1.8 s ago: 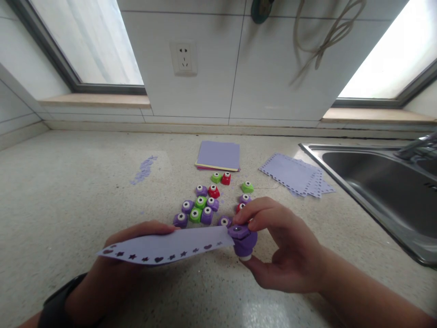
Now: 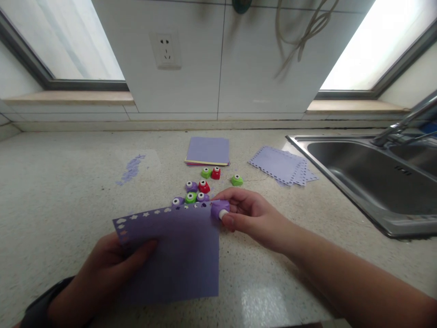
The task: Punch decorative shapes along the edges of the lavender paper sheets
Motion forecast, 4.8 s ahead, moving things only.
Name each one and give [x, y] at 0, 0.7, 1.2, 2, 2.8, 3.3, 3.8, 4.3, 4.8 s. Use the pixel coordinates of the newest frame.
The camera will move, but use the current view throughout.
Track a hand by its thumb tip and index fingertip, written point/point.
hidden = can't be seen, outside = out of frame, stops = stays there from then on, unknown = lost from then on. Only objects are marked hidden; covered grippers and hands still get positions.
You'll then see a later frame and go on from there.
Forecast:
right hand: [220, 219]/[215, 205] [221, 215]/[216, 203] [219, 217]/[214, 205] [219, 216]/[214, 205] [219, 217]/[213, 207] [219, 219]/[215, 209] [218, 219]/[216, 209] [219, 219]/[218, 209] [217, 221]/[221, 212]

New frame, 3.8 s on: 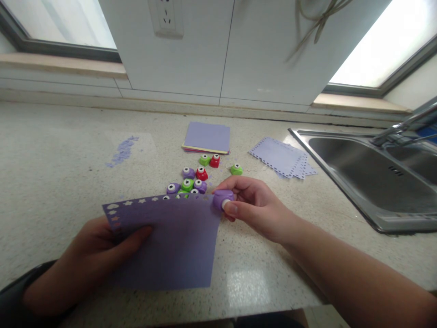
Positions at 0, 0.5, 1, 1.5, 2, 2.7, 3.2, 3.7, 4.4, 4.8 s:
lavender paper sheet with punched edges: [164, 241] [163, 242] [165, 243] [166, 244] [166, 239] [163, 223] [164, 210] [163, 206] [162, 207] [163, 210]
purple craft punch: [223, 200] [224, 200] [224, 201] [225, 207] [239, 181] [244, 164] [243, 170] [242, 176] stops
left hand: [154, 229]/[156, 226] [154, 229]/[156, 225] [153, 229]/[158, 223] [155, 229]/[161, 223] [152, 223]/[158, 222] [146, 212]/[151, 213] [146, 206]/[154, 203] [146, 202]/[153, 196] [146, 204]/[152, 195] [147, 205]/[153, 198]
right hand: [219, 207]/[217, 197] [221, 207]/[218, 196] [218, 208]/[221, 200] [219, 215]/[226, 204] [238, 182]/[238, 180] [240, 162]/[241, 164] [244, 165]/[245, 172] [239, 171]/[241, 177] [246, 163]/[244, 164] [250, 163]/[246, 161]

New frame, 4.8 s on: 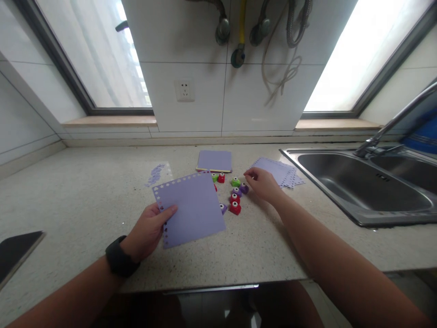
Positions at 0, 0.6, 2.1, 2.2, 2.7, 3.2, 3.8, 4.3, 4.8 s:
lavender paper sheet with punched edges: [190, 210] [190, 210] [192, 216] [191, 214] [191, 213] [171, 192] [170, 191] [180, 198] [190, 210]
purple craft punch: [223, 209] [223, 209] [223, 209] [223, 209] [223, 209] [223, 209] [223, 209] [218, 208] [232, 182]
red craft punch: [235, 208] [235, 208] [235, 208] [235, 208] [235, 208] [235, 208] [227, 201] [220, 196] [222, 196]
red craft punch: [234, 199] [234, 199] [234, 199] [234, 199] [234, 199] [234, 199] [231, 194] [226, 190] [227, 191]
left hand: [181, 205]/[183, 202] [181, 207]/[181, 203] [182, 209]/[185, 208] [181, 208]/[184, 207] [180, 208]/[182, 206] [167, 197]/[168, 193] [164, 195]/[167, 187] [170, 199]/[171, 193] [181, 204]/[183, 203]
right hand: [247, 178]/[244, 177] [249, 173]/[247, 176] [240, 181]/[239, 185] [241, 181]/[239, 184] [242, 181]/[239, 182] [242, 181]/[238, 182] [224, 209]/[220, 188] [222, 214]/[214, 203] [229, 187]/[229, 179]

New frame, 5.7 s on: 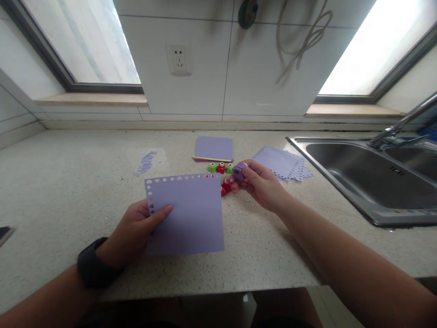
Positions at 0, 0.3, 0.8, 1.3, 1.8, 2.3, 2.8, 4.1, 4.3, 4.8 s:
lavender paper sheet with punched edges: [185, 214] [185, 214] [185, 213] [185, 213] [185, 218] [181, 219] [182, 222] stops
purple craft punch: [240, 171] [240, 171] [240, 170] [238, 168] [241, 179] [250, 188] [252, 190] [231, 190] [231, 188] [229, 186]
left hand: [173, 205]/[176, 206] [175, 206]/[175, 207] [174, 205]/[176, 207] [173, 205]/[176, 208] [172, 210]/[172, 214] [169, 208]/[174, 208] [170, 213]/[174, 209] [172, 216]/[170, 219] stops
right hand: [243, 167]/[237, 172] [243, 168]/[238, 171] [243, 167]/[243, 170] [242, 168]/[240, 165] [233, 197]/[240, 176] [237, 211]/[244, 184] [237, 215]/[240, 184] [226, 195]/[223, 188] [228, 189]/[223, 186] [229, 188]/[223, 185]

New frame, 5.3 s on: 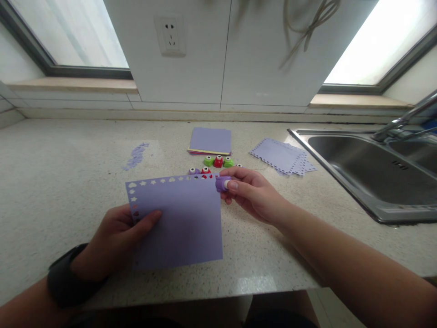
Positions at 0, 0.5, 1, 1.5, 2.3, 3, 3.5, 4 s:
right hand: [224, 184]/[218, 180] [224, 185]/[219, 181] [220, 188]/[217, 182] [220, 191]/[219, 183] [220, 195]/[219, 189] [223, 192]/[223, 186] stops

